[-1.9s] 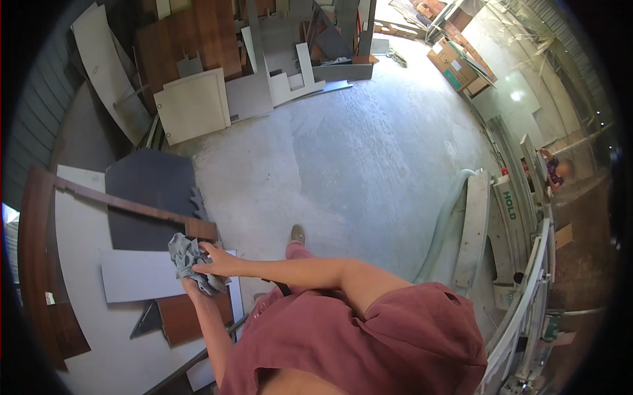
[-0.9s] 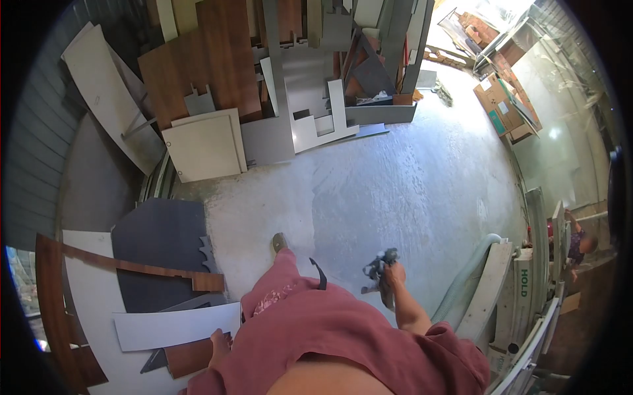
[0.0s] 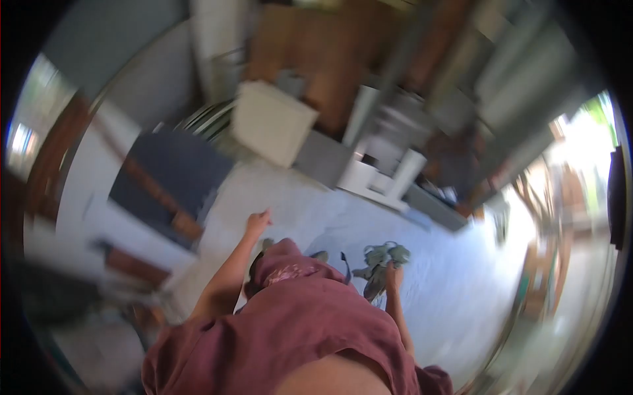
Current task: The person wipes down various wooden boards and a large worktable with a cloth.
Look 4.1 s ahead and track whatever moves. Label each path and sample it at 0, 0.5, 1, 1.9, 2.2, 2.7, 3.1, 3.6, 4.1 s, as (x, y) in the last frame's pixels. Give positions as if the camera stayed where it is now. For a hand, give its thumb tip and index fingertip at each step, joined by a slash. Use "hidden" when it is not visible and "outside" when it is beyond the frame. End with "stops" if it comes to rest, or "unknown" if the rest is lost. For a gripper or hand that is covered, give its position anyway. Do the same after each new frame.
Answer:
grey-green cloth rag: (380, 267) (226, 208) (147, 231) (97, 204) (94, 195) (95, 204) (98, 189) (91, 274) (105, 309)
left hand: (269, 210)/(269, 222) (193, 231)/(208, 229) (135, 242)/(139, 240) (119, 222)/(106, 229) (104, 225)/(102, 227) (88, 212)/(88, 209) (86, 222)/(98, 227) (88, 281)/(94, 282) (101, 314)/(104, 312)
right hand: (389, 260)/(390, 262) (237, 184)/(232, 188) (153, 208)/(159, 208) (80, 192)/(85, 188) (85, 161)/(88, 168) (99, 192)/(101, 202) (98, 188)/(106, 183) (84, 254)/(94, 255) (99, 303)/(105, 304)

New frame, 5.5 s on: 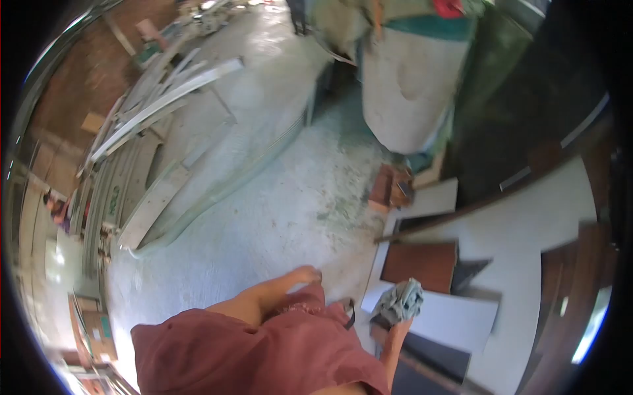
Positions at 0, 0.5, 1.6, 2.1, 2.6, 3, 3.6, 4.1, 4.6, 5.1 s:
grey-green cloth rag: (400, 301) (401, 288) (397, 250) (384, 172) (384, 170) (351, 132) (360, 119) (322, 89) (329, 39) (300, 27)
left hand: (321, 280)/(315, 276) (310, 253)/(308, 251) (317, 180)/(314, 186) (286, 185)/(286, 192) (281, 200)/(283, 209) (257, 149)/(262, 155) (297, 265)/(298, 272) (332, 231)/(332, 242) (333, 147)/(335, 157) (282, 107)/(282, 115)
right hand: (392, 297)/(401, 287) (400, 290)/(408, 287) (397, 238)/(401, 244) (383, 170)/(387, 172) (377, 165)/(384, 167) (354, 132)/(361, 129) (356, 115)/(359, 108) (314, 87)/(320, 88) (322, 39)/(330, 41) (334, 34)/(337, 36)

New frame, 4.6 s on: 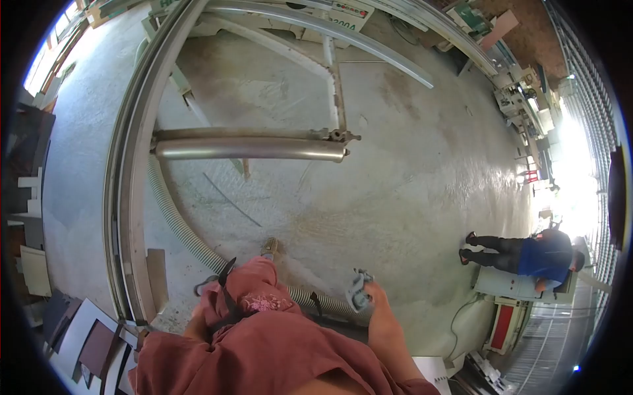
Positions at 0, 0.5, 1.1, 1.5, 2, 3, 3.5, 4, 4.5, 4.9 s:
grey-green cloth rag: (360, 290) (404, 234) (433, 187) (461, 159) (471, 106) (472, 36) (473, 38) (495, 61) (489, 52) (504, 80)
left hand: (215, 304)/(209, 304) (275, 234)/(267, 234) (365, 191)/(356, 193) (402, 136)/(397, 133) (454, 87)/(451, 88) (456, 71)/(455, 71) (462, 88)/(460, 88) (463, 76)/(461, 76) (466, 69)/(465, 69) (469, 66)/(467, 65)
right hand: (357, 284)/(361, 288) (380, 284)/(380, 285) (435, 186)/(433, 185) (464, 161)/(462, 162) (469, 140)/(469, 143) (473, 38)/(472, 33) (475, 41)/(474, 37) (497, 62)/(498, 61) (489, 54)/(488, 50) (505, 82)/(506, 81)

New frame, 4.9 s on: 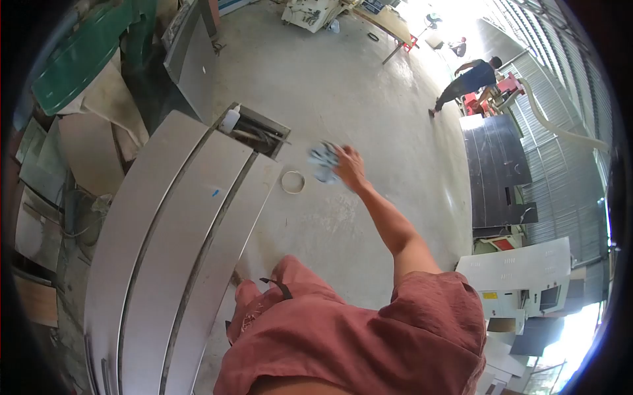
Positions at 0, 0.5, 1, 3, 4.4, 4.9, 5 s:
grey-green cloth rag: (323, 162) (386, 226) (392, 158) hidden (431, 60) (421, 44) (420, 42)
left hand: (218, 312)/(215, 312) (263, 261)/(260, 262) (307, 200)/(304, 202) (389, 40)/(387, 41) (415, 47)/(413, 48) stops
right hand: (336, 168)/(334, 152) (391, 224)/(391, 218) (396, 157)/(397, 154) (413, 89)/(413, 90) (432, 60)/(431, 61) (423, 43)/(421, 44) (422, 41)/(420, 41)

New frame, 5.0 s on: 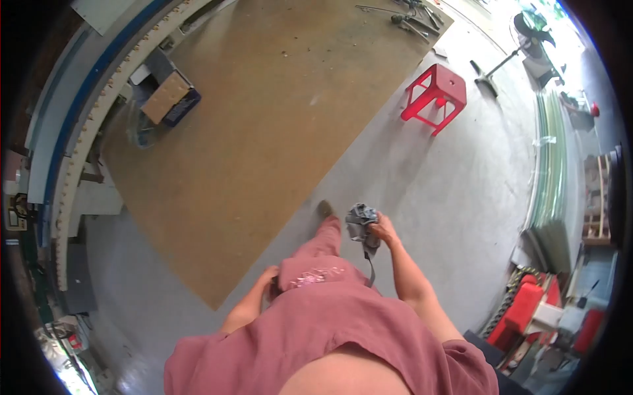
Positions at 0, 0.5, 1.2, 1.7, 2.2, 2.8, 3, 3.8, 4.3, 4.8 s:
grey-green cloth rag: (362, 225) (412, 110) (405, 45) (340, 69) (386, 32) outside (372, 7) (374, 6) (324, 20) (385, 30)
left hand: (281, 267)/(283, 268) (331, 171)/(329, 175) (396, 176)/(393, 183) (367, 143)/(366, 151) (387, 122)/(387, 130) (392, 98)/(391, 105) (400, 102)/(400, 110) (396, 97)/(398, 105) (386, 84)/(386, 90) (370, 70)/(369, 74)
right hand: (372, 225)/(374, 213) (419, 105)/(418, 100) (405, 43)/(405, 38) (356, 66)/(350, 59) (386, 37)/(387, 33) (375, 2)/outside (377, 13)/(377, 9) (378, 7)/(380, 4) (338, 17)/(333, 15) (390, 35)/(392, 30)

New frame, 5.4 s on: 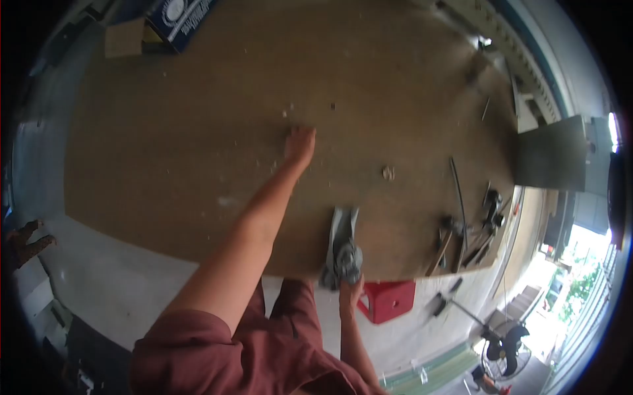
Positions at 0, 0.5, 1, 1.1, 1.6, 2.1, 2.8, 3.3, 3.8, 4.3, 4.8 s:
grey-green cloth rag: (343, 254) (390, 259) (273, 157) (235, 153) (319, 259) (348, 171) (215, 146) (330, 216) (239, 180) (267, 222) (250, 229)
left hand: (313, 137)/(310, 130) (189, 281)/(188, 282) (194, 270)/(194, 268) (192, 260)/(190, 255) (185, 247)/(183, 245) (190, 248)/(180, 238) (193, 248)/(179, 238) (189, 249)/(174, 239) (200, 255)/(184, 242) (197, 259)/(181, 245) (205, 270)/(189, 252)
right hand: (344, 276)/(355, 267) (388, 270)/(397, 274) (271, 176)/(285, 164) (255, 176)/(272, 161) (306, 271)/(320, 262) (353, 199)/(366, 192) (231, 168)/(242, 146) (319, 226)/(336, 213) (268, 213)/(281, 189) (253, 231)/(268, 216) (265, 259)/(276, 242)

